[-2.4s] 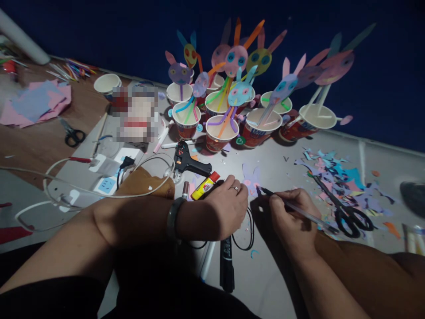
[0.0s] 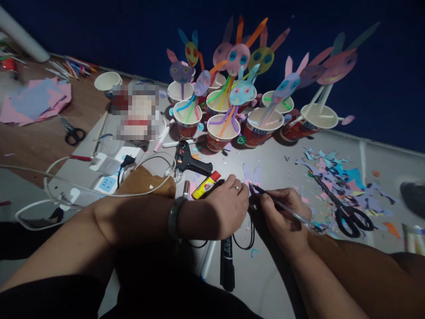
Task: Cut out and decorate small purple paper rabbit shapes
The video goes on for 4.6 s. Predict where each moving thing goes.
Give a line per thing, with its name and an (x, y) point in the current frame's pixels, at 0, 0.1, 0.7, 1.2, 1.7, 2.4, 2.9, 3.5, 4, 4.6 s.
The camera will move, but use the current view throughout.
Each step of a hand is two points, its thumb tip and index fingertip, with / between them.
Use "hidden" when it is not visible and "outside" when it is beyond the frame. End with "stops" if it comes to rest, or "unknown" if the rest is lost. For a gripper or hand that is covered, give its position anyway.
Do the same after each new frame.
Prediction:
pen with black grip and clear barrel: (287, 207) (287, 207) (291, 210) (318, 215) (302, 209) (302, 209) (309, 211) (295, 212) (305, 213) (305, 213)
right hand: (263, 193)/(266, 195) (263, 193)/(266, 195) (269, 193)/(272, 196) (288, 195)/(293, 200) (276, 194)/(279, 197) (276, 194)/(279, 197) (283, 195)/(287, 198) (271, 198)/(275, 202) (279, 198)/(281, 203) (277, 198)/(281, 204)

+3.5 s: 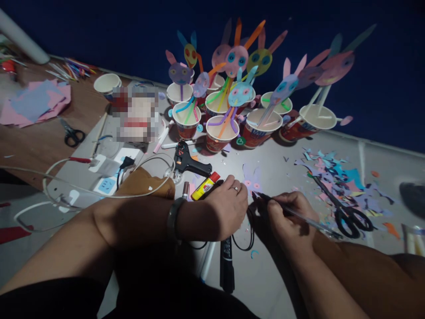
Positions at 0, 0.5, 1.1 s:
pen with black grip and clear barrel: (295, 213) (304, 214) (304, 214)

